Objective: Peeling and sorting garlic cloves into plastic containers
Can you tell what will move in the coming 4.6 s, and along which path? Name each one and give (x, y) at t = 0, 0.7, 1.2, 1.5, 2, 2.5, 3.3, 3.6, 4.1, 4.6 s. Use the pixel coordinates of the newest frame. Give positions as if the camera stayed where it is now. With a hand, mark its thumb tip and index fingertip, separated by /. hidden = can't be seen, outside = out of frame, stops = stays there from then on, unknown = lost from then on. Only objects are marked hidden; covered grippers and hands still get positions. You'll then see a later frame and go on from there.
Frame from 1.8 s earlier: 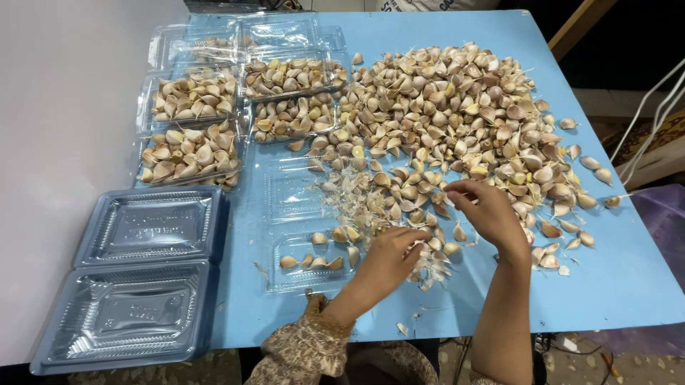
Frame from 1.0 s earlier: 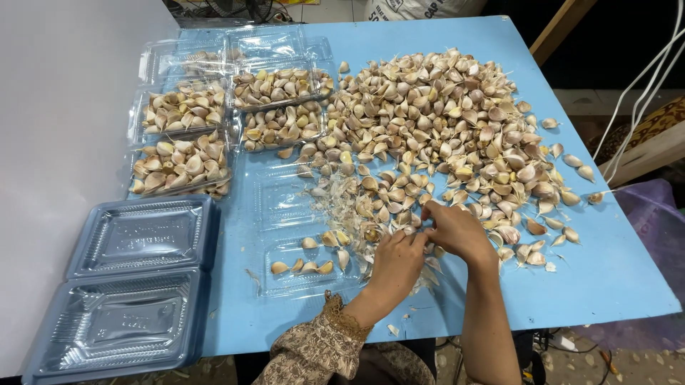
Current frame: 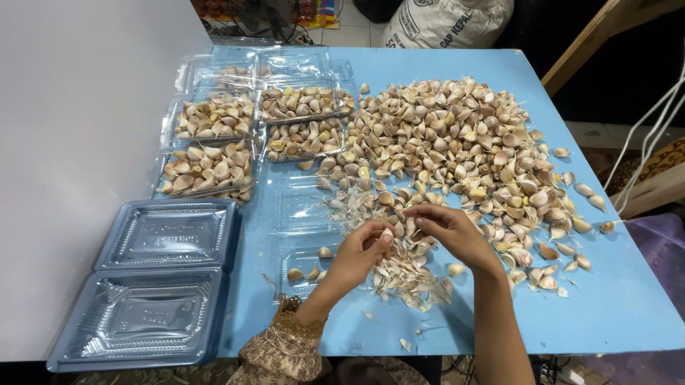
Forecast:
pale garlic clove: (386, 235) (366, 223) (373, 221) (385, 223) (391, 226) (391, 227) (377, 227) (375, 225) (371, 225) (370, 224)
left hand: (388, 237)/(393, 229) (360, 221)/(367, 215) (370, 222)/(375, 216) (385, 226)/(387, 223) (390, 227)/(392, 222) (386, 227)/(391, 224) (374, 227)/(381, 220) (372, 225)/(377, 219) (371, 222)/(374, 216) (369, 221)/(372, 215)
right hand: (416, 222)/(406, 210) (377, 228)/(371, 220) (377, 227)/(376, 219) (398, 220)/(393, 215) (401, 222)/(400, 223) (400, 225)/(396, 219) (398, 227)/(385, 215) (381, 233)/(377, 216) (381, 226)/(377, 222) (378, 227)/(376, 225)

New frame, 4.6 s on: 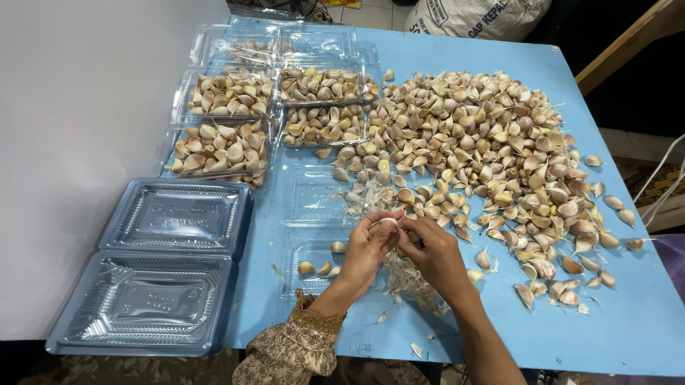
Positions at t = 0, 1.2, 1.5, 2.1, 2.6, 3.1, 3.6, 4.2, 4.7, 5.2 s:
pale garlic clove: (389, 225) (397, 228) (396, 226) (398, 224) (402, 231) (404, 231) (407, 227) (406, 232) (399, 233) (398, 232)
left hand: (388, 221)/(390, 215) (394, 228)/(398, 212) (391, 228)/(393, 214) (398, 228)/(395, 216) (407, 233)/(401, 221) (404, 238)/(404, 226) (409, 238)/(407, 225) (406, 238)/(406, 225) stops
right hand: (398, 229)/(396, 226) (407, 233)/(406, 229) (407, 234)/(406, 228) (418, 234)/(413, 227) (422, 225)/(421, 222) (409, 237)/(409, 232) (413, 224)/(411, 228) (414, 237)/(409, 225) (407, 236)/(409, 234) (410, 238)/(409, 236)

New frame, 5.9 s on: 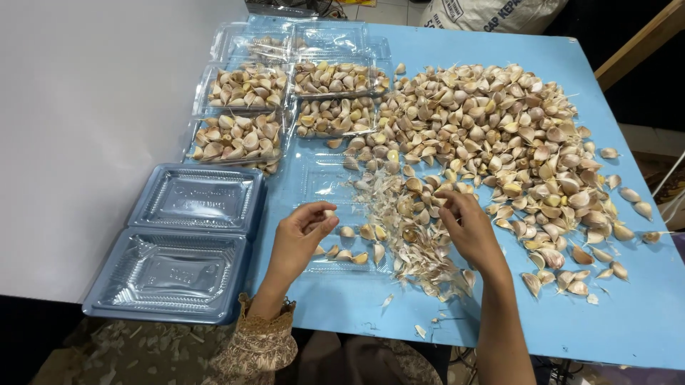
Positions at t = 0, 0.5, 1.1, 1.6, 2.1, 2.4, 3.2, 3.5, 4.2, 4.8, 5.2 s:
pale garlic clove: (330, 214) (334, 233) stops
cream garlic clove: hidden hidden hidden hidden hidden (436, 198) (398, 212) (405, 213) (406, 215) (419, 205) (414, 214)
left hand: (336, 219)/(333, 209) (340, 238)/(335, 227) (392, 218)/(394, 211) (424, 223)/(427, 215) (423, 221)/(428, 206) (427, 221)/(433, 208) (395, 204)/(399, 203) (398, 209)/(403, 205) (389, 204)/(396, 205) (404, 211)/(406, 190) (406, 212)/(409, 212)
right hand: (444, 211)/(438, 196) (368, 244)/(361, 225) (438, 202)/(436, 193) (435, 220)/(431, 203) (435, 212)/(433, 202) (454, 201)/(440, 189) (413, 223)/(411, 204) (411, 221)/(410, 209) (417, 218)/(416, 215) (432, 212)/(430, 209) (419, 218)/(415, 217)

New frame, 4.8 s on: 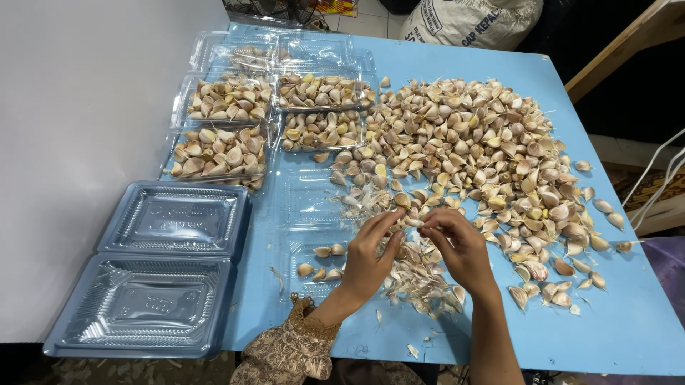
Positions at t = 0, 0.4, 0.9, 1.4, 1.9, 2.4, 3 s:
cream garlic clove: (413, 221) (408, 230) (407, 225) (357, 220) (325, 257) (320, 258) (313, 259)
left hand: (400, 229)/(401, 208) (400, 229)/(404, 229) (390, 227)/(404, 215) (351, 217)/(353, 205) (324, 256)/(326, 241) (340, 235)/(342, 226) (410, 228)/(417, 217)
right hand: (427, 229)/(424, 226) (413, 235)/(410, 235) (422, 236)/(419, 232) (406, 229)/(401, 221) (356, 265)/(347, 245) (349, 263)/(342, 259) (444, 211)/(441, 201)

